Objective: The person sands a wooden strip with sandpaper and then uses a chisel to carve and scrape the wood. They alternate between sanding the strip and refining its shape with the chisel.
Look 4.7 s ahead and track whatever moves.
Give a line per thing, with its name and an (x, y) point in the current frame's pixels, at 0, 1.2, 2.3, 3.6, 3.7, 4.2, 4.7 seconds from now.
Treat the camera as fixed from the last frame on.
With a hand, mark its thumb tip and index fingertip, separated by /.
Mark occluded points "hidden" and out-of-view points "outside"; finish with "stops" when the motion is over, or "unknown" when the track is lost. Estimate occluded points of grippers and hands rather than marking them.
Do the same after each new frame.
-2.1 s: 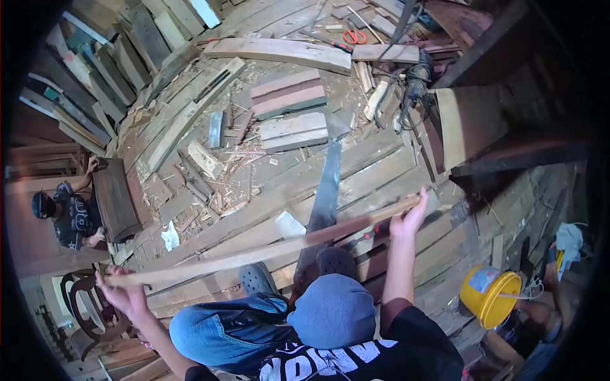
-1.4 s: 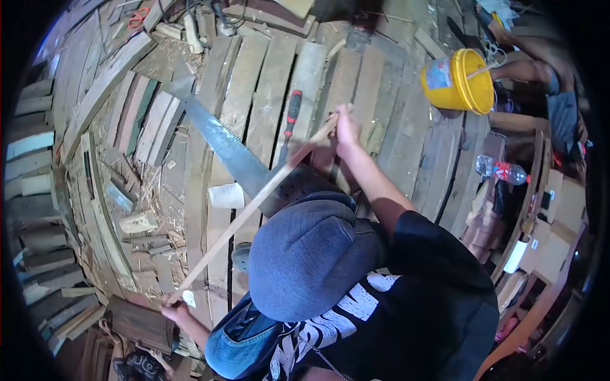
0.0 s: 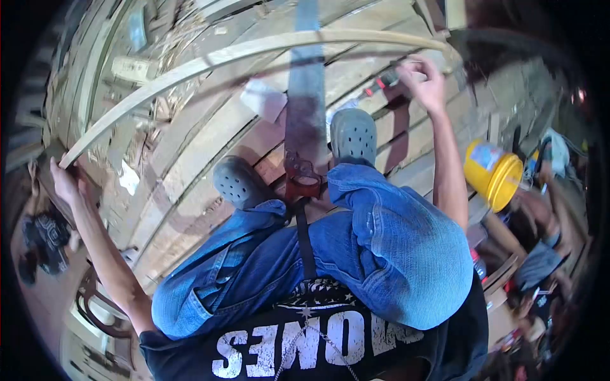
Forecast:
long thin wooden strip: (243, 50) (200, 142) (225, 138) (211, 130) (212, 123) (249, 90) (261, 75)
chisel with red and black handle: (370, 91) outside (226, 47) (245, 47) (238, 44) (278, 5) (211, 57)
left hand: (55, 161)/(60, 156) (156, 261)/(160, 257) (183, 251)/(195, 257) (207, 246)/(205, 253) (200, 245)/(195, 251) (194, 244)/(183, 254) (204, 230)/(198, 225)
right hand: (411, 74)/(412, 63) outside/(148, 97) (220, 67)/(243, 68) (244, 73)/(262, 62) (238, 73)/(254, 53) (249, 36)/(267, 28) (160, 132)/(190, 111)

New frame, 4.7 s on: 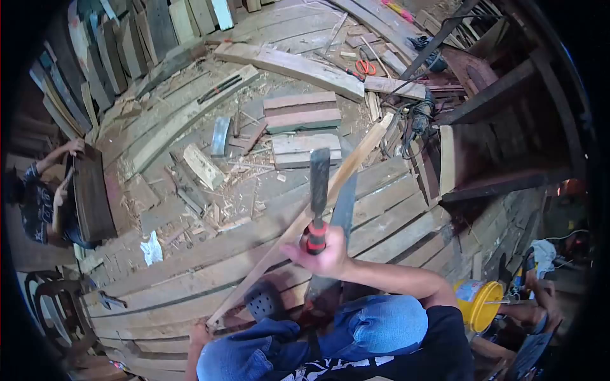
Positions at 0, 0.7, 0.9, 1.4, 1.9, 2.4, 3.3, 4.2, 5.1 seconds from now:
long thin wooden strip: (300, 224) (302, 226) (312, 234) (308, 239) (240, 225) (289, 205) (127, 247) (244, 145) (275, 196)
chisel with red and black handle: (317, 217) (383, 179) (421, 156) (438, 153) (453, 192) (443, 229) (363, 197) (407, 233) (464, 224)
left hand: (214, 326)/(208, 320) (219, 338)/(210, 330) (215, 335)/(207, 328) (183, 320)/(174, 310) (148, 270)/(130, 259) (169, 291)/(120, 273) unknown
right hand: (285, 247)/(308, 244) (341, 200)/(343, 205) (385, 165)/(378, 166) (421, 158)/(404, 150) (466, 178)/(458, 173) (451, 212)/(444, 215) (359, 212)/(365, 216) (417, 204)/(413, 209) (462, 210)/(457, 218)

